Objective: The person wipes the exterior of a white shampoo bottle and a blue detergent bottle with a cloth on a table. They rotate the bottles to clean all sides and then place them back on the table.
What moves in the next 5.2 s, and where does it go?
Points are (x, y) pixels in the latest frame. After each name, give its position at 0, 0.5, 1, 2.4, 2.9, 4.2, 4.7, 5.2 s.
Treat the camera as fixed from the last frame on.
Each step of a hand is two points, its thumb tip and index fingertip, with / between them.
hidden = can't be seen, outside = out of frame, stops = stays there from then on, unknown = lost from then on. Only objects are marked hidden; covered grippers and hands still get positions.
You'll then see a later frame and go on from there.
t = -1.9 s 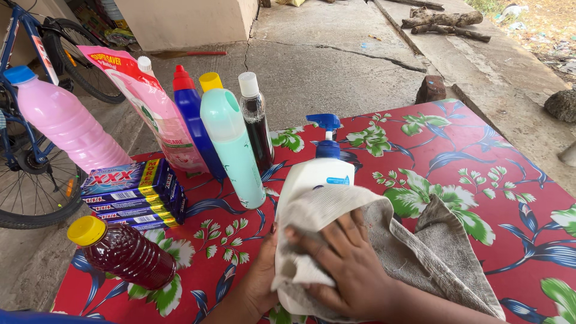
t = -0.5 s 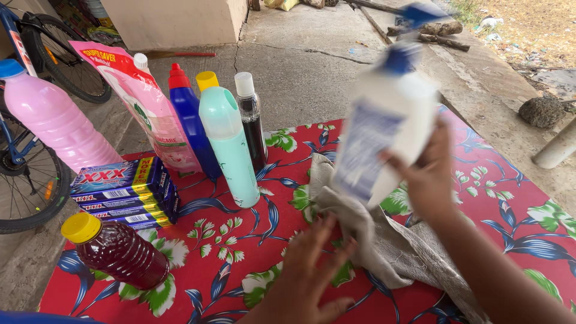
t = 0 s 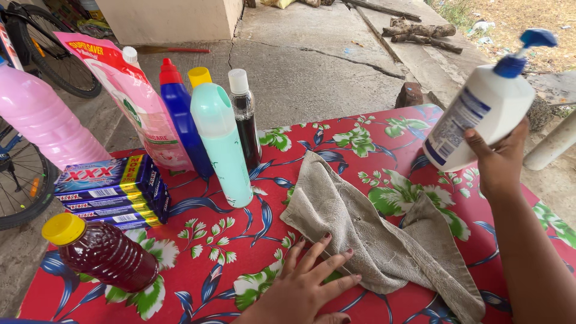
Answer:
white shampoo bottle with blue pump: (480, 112) (463, 109) (445, 113) (467, 85) (465, 92) stops
left hand: (349, 321)/(355, 277) (349, 317)/(353, 277) (348, 315)/(352, 276) (341, 294)/(355, 276) (340, 315)/(351, 279) outside/(206, 273) outside outside/(89, 318)
right hand: (467, 134)/(505, 112) (423, 147)/(486, 119) (421, 158)/(454, 129) (438, 133)/(469, 117) (461, 150)/(466, 142) (327, 238)/(316, 213) stops

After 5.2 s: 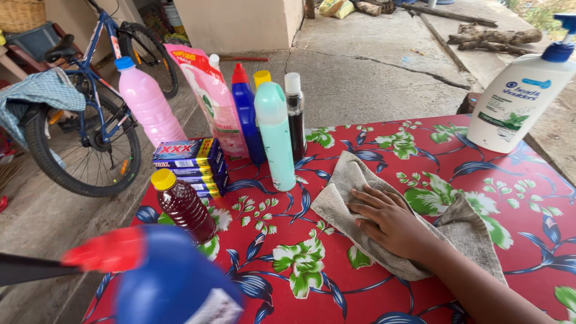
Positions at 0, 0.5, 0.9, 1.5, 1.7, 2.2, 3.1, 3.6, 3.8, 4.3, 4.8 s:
grey cloth: (400, 225) (400, 225) (436, 221) (417, 187) (404, 215) (399, 205) (390, 207) (343, 177) (340, 174) (333, 194) (337, 246)
large blue Harpic bottle with red cap: (171, 283) (316, 205) (347, 185) (348, 171) (350, 170) (348, 169) (349, 170) (337, 180) (335, 180) (336, 163) (344, 161)
left hand: (207, 296)/(171, 246) (317, 253)/(305, 195) (341, 224)/(324, 174) (327, 205)/(313, 168) (326, 203)/(309, 167) (324, 204)/(310, 168) (342, 229)/(304, 170) (344, 229)/(306, 174) (343, 228)/(308, 171) (343, 229)/(307, 171) (338, 228)/(301, 176)
right hand: (359, 223)/(350, 205) (363, 222)/(352, 208) (396, 190)/(393, 183) (435, 185)/(428, 167) (393, 218)/(398, 188) (400, 217)/(395, 187) (353, 220)/(371, 183) (343, 138)/(335, 115) (339, 129)/(342, 102) (344, 132)/(369, 113) (358, 195)/(361, 175)

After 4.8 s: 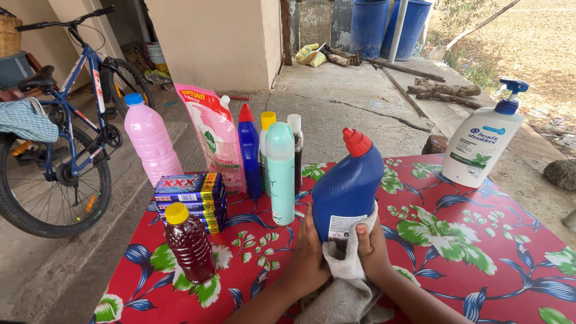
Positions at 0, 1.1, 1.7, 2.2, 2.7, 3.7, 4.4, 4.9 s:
grey cloth: (347, 274) (366, 274) (391, 294) (385, 300) (375, 295) (380, 276) (387, 296) (401, 289)
large blue Harpic bottle with red cap: (347, 191) (359, 207) (369, 209) (368, 212) (364, 215) (365, 213) (364, 214) (363, 221)
left hand: (344, 256)/(309, 206) (355, 266)/(330, 224) (352, 262)/(333, 226) (360, 272)/(339, 215) (355, 270)/(341, 221) (358, 271)/(337, 227) (359, 274)/(338, 227) (349, 276)/(347, 230)
right hand: (362, 223)/(359, 204) (348, 262)/(364, 224) (393, 255)/(385, 251) (392, 253)/(382, 252) (391, 225)/(371, 221) (419, 208)/(388, 201) (379, 254)/(371, 235) (414, 228)/(385, 215)

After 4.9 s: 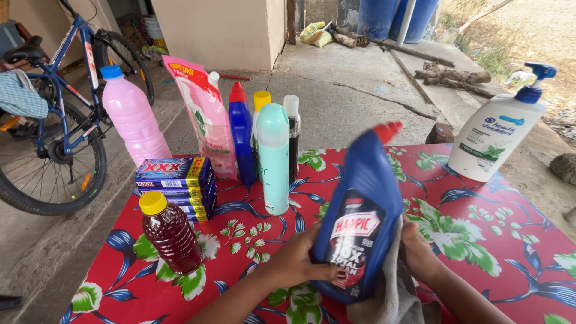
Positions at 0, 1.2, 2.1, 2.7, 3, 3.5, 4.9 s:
grey cloth: (396, 288) (414, 262) (400, 250) (405, 254) (421, 248) (391, 259) (386, 255)
large blue Harpic bottle with red cap: (360, 216) (362, 243) (343, 260) (346, 253) (356, 242) (367, 237) (369, 231)
left hand: (342, 276)/(342, 225) (340, 255)/(331, 219) (327, 241)/(326, 218) (329, 240)/(322, 219) (330, 243)/(323, 215) (328, 239)/(310, 198) (322, 235)/(317, 205)
right hand: (414, 225)/(383, 209) (453, 192)/(444, 187) (385, 260)/(377, 246) (378, 242)/(373, 234) (391, 228)/(374, 203) (344, 261)/(334, 233) (336, 275)/(328, 236)

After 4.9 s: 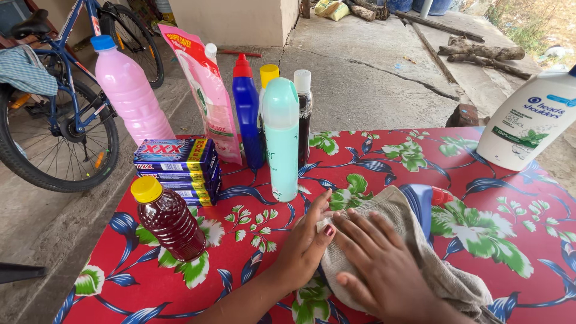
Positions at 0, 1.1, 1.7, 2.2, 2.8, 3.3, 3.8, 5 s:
grey cloth: (400, 252) (437, 245) (439, 243) (400, 255) (410, 251) (433, 246) (437, 242) (404, 250)
large blue Harpic bottle with red cap: (383, 225) (370, 240) (369, 239) (369, 239) (369, 238) (367, 239) (368, 240) (372, 235)
left hand: (329, 228)/(325, 194) (329, 230)/(325, 194) (331, 228)/(328, 199) (331, 227)/(328, 200) (337, 231)/(337, 204) (336, 230)/(333, 204) stops
right hand: (344, 271)/(336, 229) (390, 220)/(387, 190) (394, 208)/(386, 186) (353, 256)/(349, 216) (358, 255)/(350, 216) (392, 213)/(387, 186) (402, 204)/(399, 184) (367, 263)/(352, 236)

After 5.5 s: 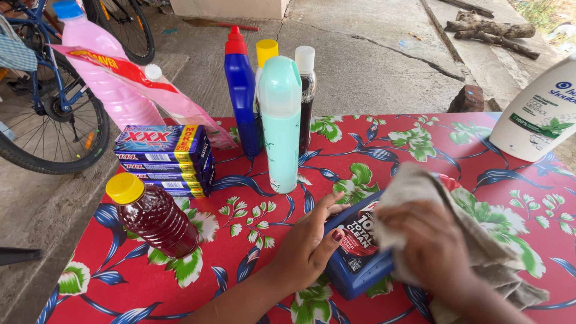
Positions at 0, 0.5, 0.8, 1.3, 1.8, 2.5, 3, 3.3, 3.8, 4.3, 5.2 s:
grey cloth: (445, 238) (439, 250) (416, 253) (453, 232) (454, 237) (441, 237) (416, 264) (434, 242) (429, 254) (462, 223) (466, 227)
large blue Harpic bottle with red cap: (373, 236) (376, 229) (377, 228) (372, 235) (368, 237) (367, 239) (394, 217) (378, 230) (394, 224) (380, 236) (381, 237)
right hand: (406, 236)/(389, 222) (435, 213)/(417, 214) (357, 274)/(346, 224) (419, 196)/(406, 173) (415, 220)/(392, 195) (399, 215)/(397, 176) (341, 292)/(343, 234) (382, 230)/(374, 197) (360, 262)/(351, 221) (425, 192)/(415, 164) (428, 187)/(420, 162)

